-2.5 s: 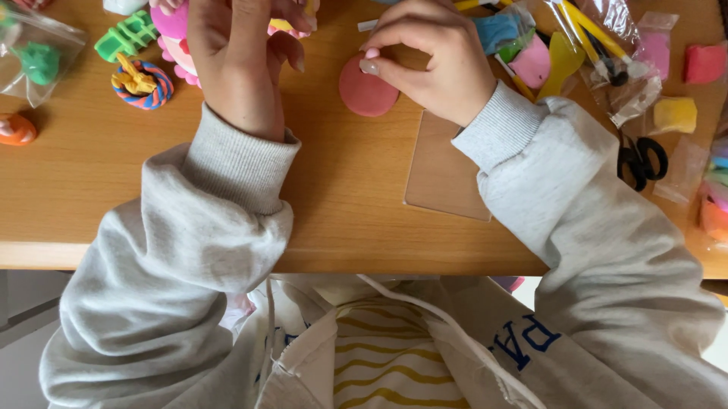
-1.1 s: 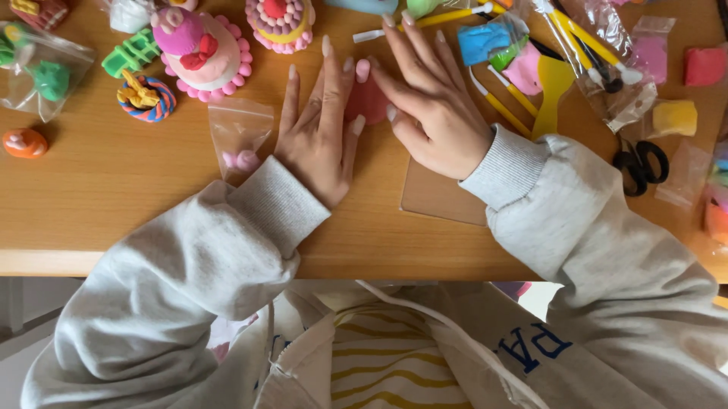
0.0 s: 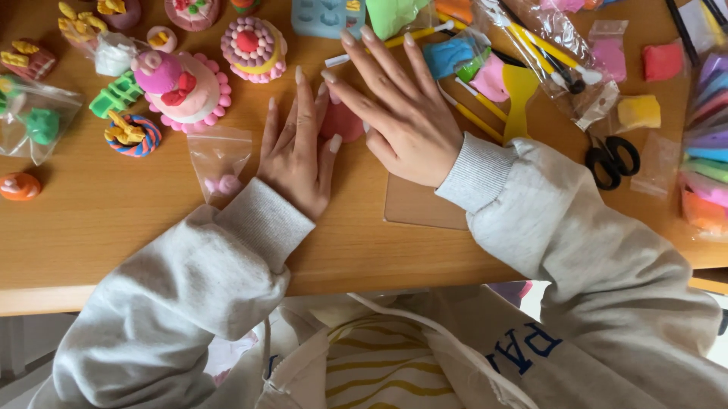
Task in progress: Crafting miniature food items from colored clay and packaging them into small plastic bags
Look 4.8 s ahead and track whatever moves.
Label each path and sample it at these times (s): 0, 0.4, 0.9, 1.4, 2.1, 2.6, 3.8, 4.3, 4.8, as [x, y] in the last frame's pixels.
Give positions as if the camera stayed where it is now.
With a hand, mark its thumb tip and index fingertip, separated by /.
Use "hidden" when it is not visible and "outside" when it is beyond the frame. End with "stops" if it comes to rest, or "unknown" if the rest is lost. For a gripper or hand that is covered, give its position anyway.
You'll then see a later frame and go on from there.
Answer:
clear square acrylic plate: [425, 193] [425, 193] [425, 193] [425, 193] [425, 193] [425, 193] [437, 136] [436, 124] [440, 114]
small bag of blue clay: [453, 55] [453, 55] [453, 55] [453, 55] [453, 55] [453, 55] [453, 55] [472, 16] [431, 129]
left hand: [334, 137]/[303, 81] [335, 138]/[304, 84] [331, 139]/[300, 84] [335, 139]/[308, 86] [339, 138]/[297, 80] [349, 146]/[298, 85] [461, 239]/[471, 174] [459, 202]/[467, 157] [431, 147]/[430, 142]
right hand: [376, 124]/[326, 77] [376, 126]/[327, 77] [378, 130]/[325, 78] [380, 135]/[335, 89] [368, 127]/[342, 91] [372, 115]/[340, 67] [520, 72]/[509, 44] [492, 22]/[487, 13] [459, 110]/[463, 113]

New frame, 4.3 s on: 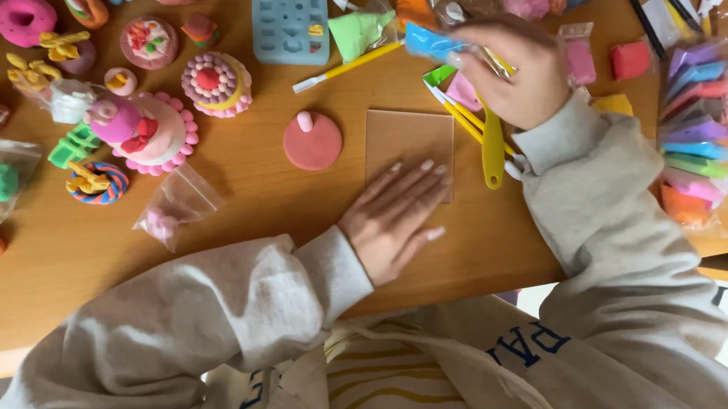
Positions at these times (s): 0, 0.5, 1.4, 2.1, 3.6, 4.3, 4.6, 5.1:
small bag of blue clay: [436, 44] [404, 162] [410, 168] [408, 172] [417, 183] [413, 185] [421, 186] [411, 176]
left hand: [440, 230]/[444, 184] [406, 181]/[406, 173] [397, 177]/[425, 168] [393, 168]/[430, 163] [429, 207]/[413, 214] [412, 196]/[408, 209] [444, 216]/[427, 144] [414, 184]/[411, 144]
right hand: [458, 46]/[451, 38] [430, 141]/[435, 143] [425, 148]/[423, 139] [423, 157]/[435, 141] [421, 225]/[435, 219] [438, 187]/[455, 197] [430, 187]/[461, 195] [449, 160]/[460, 171]

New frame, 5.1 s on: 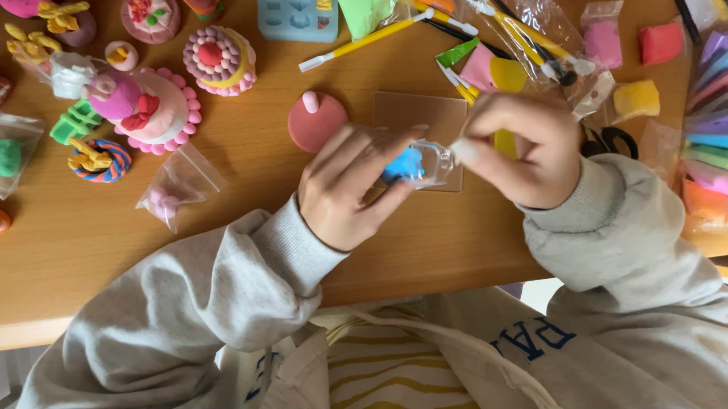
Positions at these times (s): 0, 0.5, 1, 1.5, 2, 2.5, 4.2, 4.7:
small bag of blue clay: [414, 165] [409, 166] [409, 213] [404, 175] [408, 186] [413, 193] [555, 12] [555, 12]
left hand: [417, 173]/[415, 131] [416, 172]/[411, 126] [414, 187]/[426, 148] [422, 182]/[427, 156] [405, 162]/[412, 163] [409, 173]/[410, 178] [429, 213]/[442, 151] [436, 217]/[460, 182]
right hand: [455, 149]/[466, 161] [463, 185]/[413, 153] [410, 198]/[414, 190] [431, 170]/[404, 164] [426, 171]/[428, 155] [439, 207]/[447, 200] unknown

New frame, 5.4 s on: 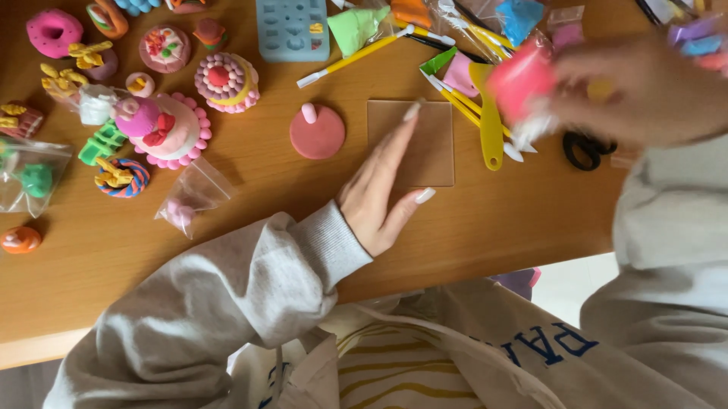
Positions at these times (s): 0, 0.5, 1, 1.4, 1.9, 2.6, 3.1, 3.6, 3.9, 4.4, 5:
small bag of red clay: [524, 86] [425, 142] [442, 154] [450, 157] [416, 137] [412, 158] [429, 194] [435, 152] [429, 153] [420, 153] [424, 164]
left hand: [424, 189]/[418, 122] [423, 178]/[397, 128] [401, 165]/[407, 147] [420, 177]/[422, 171] [430, 180]/[416, 180] [454, 202]/[407, 215] [443, 188]/[421, 217] [428, 202]/[401, 141] [423, 183]/[410, 141] [403, 172]/[399, 160] [404, 173]/[407, 151]
right hand: [547, 100]/[549, 98] [456, 191]/[427, 115] [451, 176]/[425, 159] [440, 185]/[445, 172] [412, 210]/[438, 182] [425, 215]/[454, 213] [420, 206]/[444, 224] [456, 161]/[464, 183] [447, 164]/[459, 185] [439, 154]/[435, 143] [424, 169]/[426, 153]

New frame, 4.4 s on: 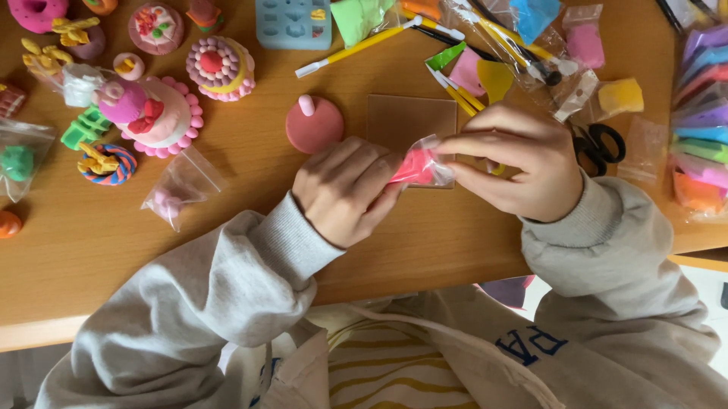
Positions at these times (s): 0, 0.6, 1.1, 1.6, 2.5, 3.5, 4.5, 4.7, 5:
small bag of red clay: [419, 166] [419, 175] [425, 182] [428, 183] [408, 170] [411, 162] [408, 176] stops
left hand: [401, 174]/[398, 161] [402, 176]/[407, 151] [408, 185]/[405, 186] [412, 187]/[408, 187] [403, 178]/[400, 173] [413, 180]/[418, 139] [417, 180]/[415, 176] stops
right hand: [440, 157]/[437, 146] [424, 171]/[427, 156] [429, 192]/[425, 173] [438, 181]/[435, 170] [433, 123]/[413, 116] [443, 154]/[440, 129] [424, 179]/[422, 164] [425, 184]/[423, 169] [427, 181]/[422, 174]

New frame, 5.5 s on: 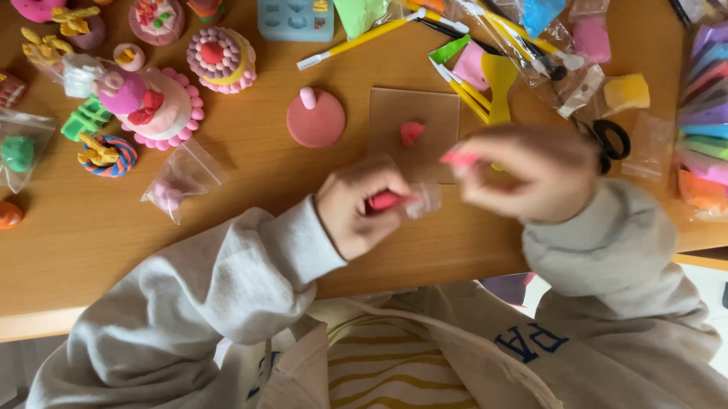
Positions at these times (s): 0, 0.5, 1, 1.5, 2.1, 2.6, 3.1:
small bag of red clay: [398, 201] [411, 227] [404, 179] [407, 180] [402, 194] [406, 180] [409, 190]
small red clay piece: [457, 158] [435, 143] [413, 129] stops
left hand: [416, 208]/[409, 205] [429, 234]/[425, 227] [407, 179]/[421, 150] [398, 171]/[417, 154] [408, 173]/[408, 177] [415, 185]/[412, 162] [419, 196]/[413, 173]
right hand: [461, 156]/[458, 145] [424, 147]/[401, 133] [432, 126]/[413, 111] [436, 160]/[446, 181] [421, 201]/[433, 215] [428, 189]/[442, 204] [434, 183]/[443, 205]

